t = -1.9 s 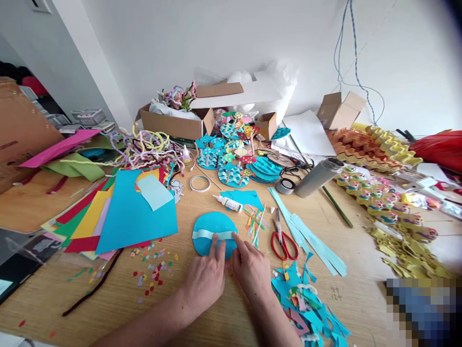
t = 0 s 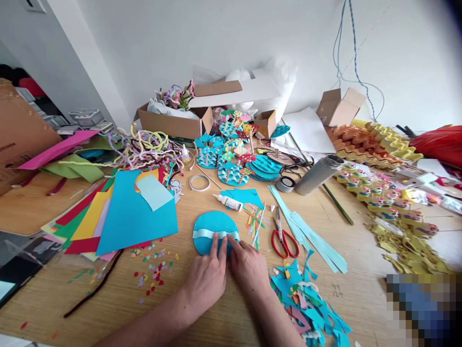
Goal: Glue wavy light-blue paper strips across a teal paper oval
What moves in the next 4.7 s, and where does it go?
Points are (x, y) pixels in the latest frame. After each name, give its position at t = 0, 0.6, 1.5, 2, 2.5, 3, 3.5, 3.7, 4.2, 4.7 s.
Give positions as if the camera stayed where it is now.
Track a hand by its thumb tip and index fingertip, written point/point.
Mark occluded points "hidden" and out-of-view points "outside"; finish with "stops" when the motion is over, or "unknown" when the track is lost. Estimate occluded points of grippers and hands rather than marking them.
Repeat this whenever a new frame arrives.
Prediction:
left hand: (216, 265)/(225, 239) (216, 265)/(225, 238) (215, 263)/(223, 240) (213, 262)/(222, 246) (213, 261)/(222, 246) (211, 264)/(220, 252) (211, 263)/(221, 246) (213, 266)/(220, 251) (213, 264)/(221, 249) (214, 267)/(221, 256)

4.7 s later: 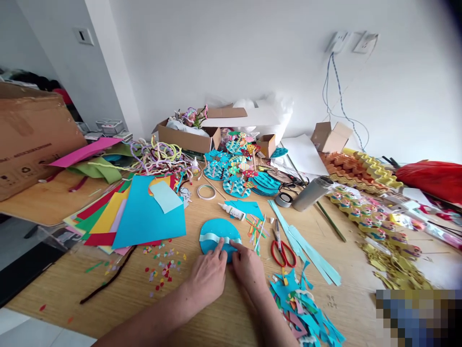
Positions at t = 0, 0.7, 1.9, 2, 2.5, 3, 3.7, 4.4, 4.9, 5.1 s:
left hand: (219, 268)/(225, 260) (195, 250)/(205, 242) (198, 251)/(206, 242) (198, 251)/(206, 241) (200, 251)/(211, 239) (199, 252)/(210, 240) (196, 253)/(209, 239) stops
right hand: (238, 253)/(230, 243) (220, 252)/(218, 237) (209, 251)/(211, 237) (209, 251)/(211, 238) (211, 253)/(211, 238) stops

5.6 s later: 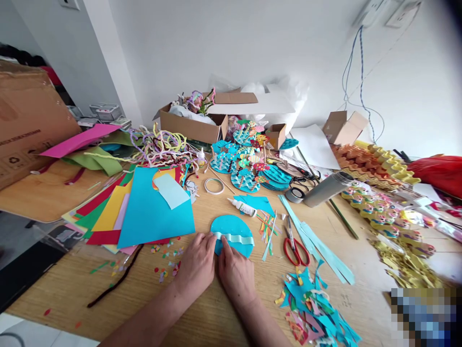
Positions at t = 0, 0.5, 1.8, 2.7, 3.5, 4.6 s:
right hand: (223, 252)/(222, 237) (223, 253)/(222, 238) (226, 249)/(221, 239) (225, 251)/(222, 238) (226, 251)/(220, 237) (268, 232)/(259, 229)

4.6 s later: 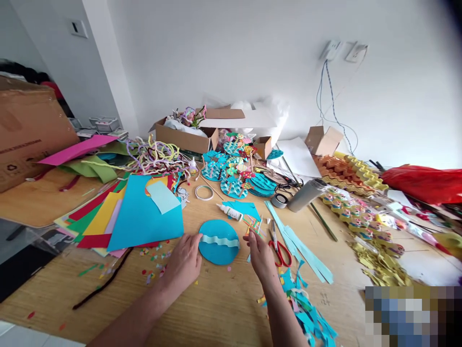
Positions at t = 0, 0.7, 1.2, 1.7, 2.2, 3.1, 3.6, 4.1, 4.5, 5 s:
flat light-blue paper strip: hidden hidden hidden hidden hidden hidden (288, 235) (288, 237) (289, 237) (240, 256)
left hand: (193, 252)/(203, 236) (197, 235)/(197, 224) (224, 204)/(221, 213) (221, 210)/(220, 213) (209, 221)/(209, 219) (218, 241)/(220, 225) (203, 234)/(205, 219) (202, 233)/(202, 216) (203, 234)/(204, 217) (228, 253)/(240, 255)
right hand: (250, 233)/(245, 232) (255, 232)/(244, 233) (254, 269)/(237, 263) (246, 266)/(231, 257) (245, 250)/(240, 243) (314, 247)/(309, 246) (288, 246)/(289, 243) (292, 247)/(290, 243) (304, 239)/(296, 237) (255, 262)/(250, 271)

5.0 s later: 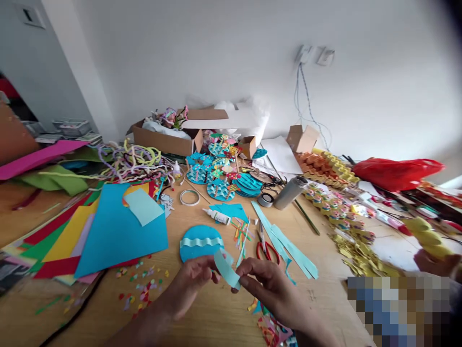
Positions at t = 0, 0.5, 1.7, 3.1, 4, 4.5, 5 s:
flat light-blue paper strip: (224, 269) (205, 257) (202, 247) (202, 253) stops
left hand: (212, 268)/(226, 266) (185, 239)/(180, 246) (193, 243)/(191, 249) (165, 262)/(180, 253) (166, 267)/(180, 254) (168, 269)/(182, 253) (171, 268)/(183, 255)
right hand: (240, 274)/(236, 283) (233, 274)/(232, 283) (204, 248)/(211, 261) (195, 247)/(198, 257) stops

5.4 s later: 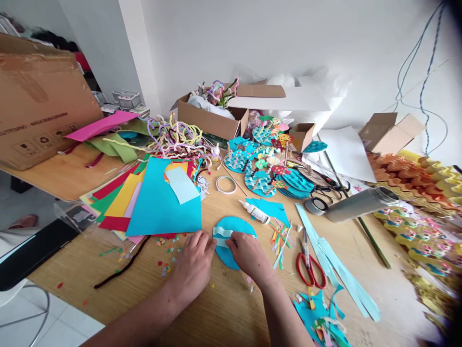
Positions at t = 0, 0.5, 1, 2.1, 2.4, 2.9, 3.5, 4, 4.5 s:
flat light-blue paper strip: (237, 247) (237, 247) (235, 247) (241, 243) (251, 243) (251, 242) (252, 245) (250, 246) (248, 247)
left hand: (205, 254)/(218, 242) (203, 253)/(218, 243) (202, 252)/(217, 241) (237, 252)/(246, 228) (237, 244)/(244, 228) (240, 244)/(246, 233) (239, 244)/(247, 240) stops
right hand: (229, 240)/(230, 247) (227, 239)/(230, 247) (227, 239)/(229, 247) (248, 241)/(244, 239) (265, 242)/(263, 247) (264, 245)/(267, 247) (263, 249)/(266, 253) (261, 250)/(262, 251) (260, 250)/(262, 251)

